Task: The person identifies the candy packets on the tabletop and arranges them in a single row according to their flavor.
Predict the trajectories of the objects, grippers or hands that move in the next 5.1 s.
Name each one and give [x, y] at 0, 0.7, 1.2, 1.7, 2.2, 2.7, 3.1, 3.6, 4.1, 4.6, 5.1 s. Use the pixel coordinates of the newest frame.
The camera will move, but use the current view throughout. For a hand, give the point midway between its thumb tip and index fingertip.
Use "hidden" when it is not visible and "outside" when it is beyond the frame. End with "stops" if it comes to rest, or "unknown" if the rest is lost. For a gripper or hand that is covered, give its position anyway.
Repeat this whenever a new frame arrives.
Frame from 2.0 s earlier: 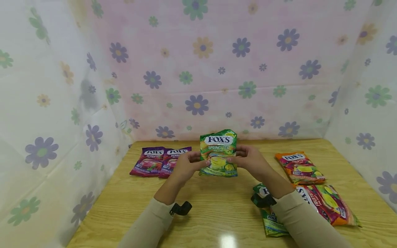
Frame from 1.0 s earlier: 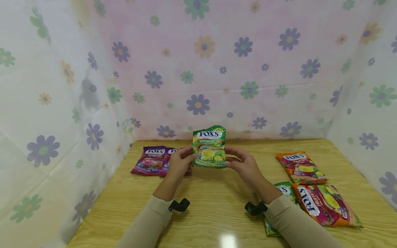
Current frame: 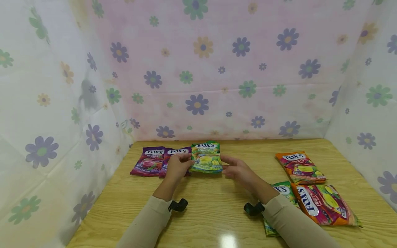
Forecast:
left hand: [189, 158] [188, 160] [189, 161] [189, 162] [189, 162] [188, 161] [198, 162] [215, 167] [232, 177] [246, 187] [254, 193]

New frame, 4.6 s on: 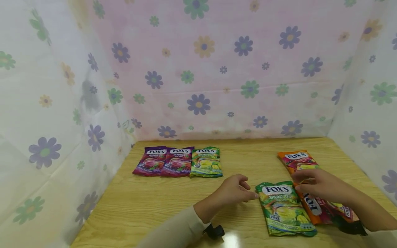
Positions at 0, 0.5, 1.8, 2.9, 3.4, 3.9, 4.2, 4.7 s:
green Fox's candy packet: [285, 209] [285, 209] [285, 208] [272, 203] [271, 202] [270, 196] [269, 190] [263, 178]
left hand: [249, 187] [256, 193] [259, 198] [249, 199] [249, 198] [247, 192] [246, 184] [241, 170]
right hand: [289, 181] [296, 187] [288, 196] [278, 193] [278, 196] [276, 190] [274, 184] [269, 171]

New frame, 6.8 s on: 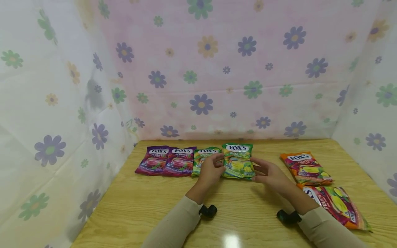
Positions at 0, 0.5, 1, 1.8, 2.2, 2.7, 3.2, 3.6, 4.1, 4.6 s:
left hand: [221, 160] [220, 162] [220, 164] [221, 165] [222, 165] [224, 162] [249, 159] [270, 158] [282, 160] [288, 161]
right hand: [247, 167] [246, 168] [245, 170] [243, 172] [244, 171] [248, 164] [270, 152] [296, 147] [313, 156] [317, 162]

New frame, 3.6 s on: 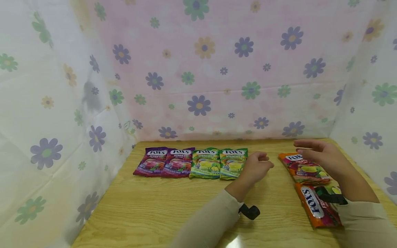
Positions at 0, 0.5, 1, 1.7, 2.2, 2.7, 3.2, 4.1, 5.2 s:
orange Fox's Fruits candy packet: [304, 167] [304, 167] [304, 166] [304, 166] [303, 164] [301, 160] [295, 157] [279, 155] [267, 161]
left hand: [268, 158] [280, 160] [286, 161] [288, 160] [284, 158] [283, 160] [277, 157] [263, 156] [252, 160]
right hand: [293, 147] [311, 155] [315, 162] [315, 160] [314, 158] [311, 157] [305, 155] [290, 153] [277, 158]

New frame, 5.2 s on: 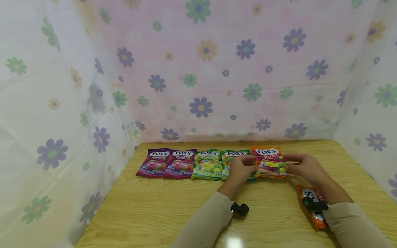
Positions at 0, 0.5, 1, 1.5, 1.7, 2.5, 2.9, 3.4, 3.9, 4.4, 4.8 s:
orange Fox's Fruits candy packet: [315, 207] [315, 207] [315, 207] [315, 207] [315, 207] [315, 207] [315, 207] [315, 207] [332, 207] stops
left hand: [254, 162] [254, 163] [254, 165] [255, 166] [255, 167] [255, 167] [257, 168] [277, 176] [298, 198] [296, 200] [295, 202]
right hand: [279, 160] [277, 161] [276, 165] [274, 167] [275, 168] [277, 167] [279, 166] [291, 168] [310, 186] [310, 189] [318, 188]

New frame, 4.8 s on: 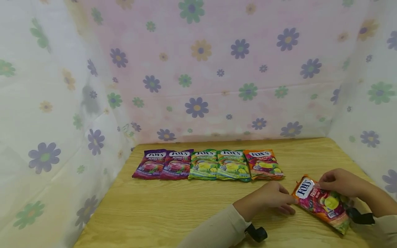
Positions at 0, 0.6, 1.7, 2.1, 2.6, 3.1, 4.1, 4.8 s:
orange Fox's Fruits candy packet: [323, 203] [315, 199] [315, 185] [311, 175] [306, 166] [300, 158] [293, 162] hidden
left hand: [291, 200] [297, 203] [299, 187] [294, 178] [289, 170] [284, 162] [278, 158] unknown

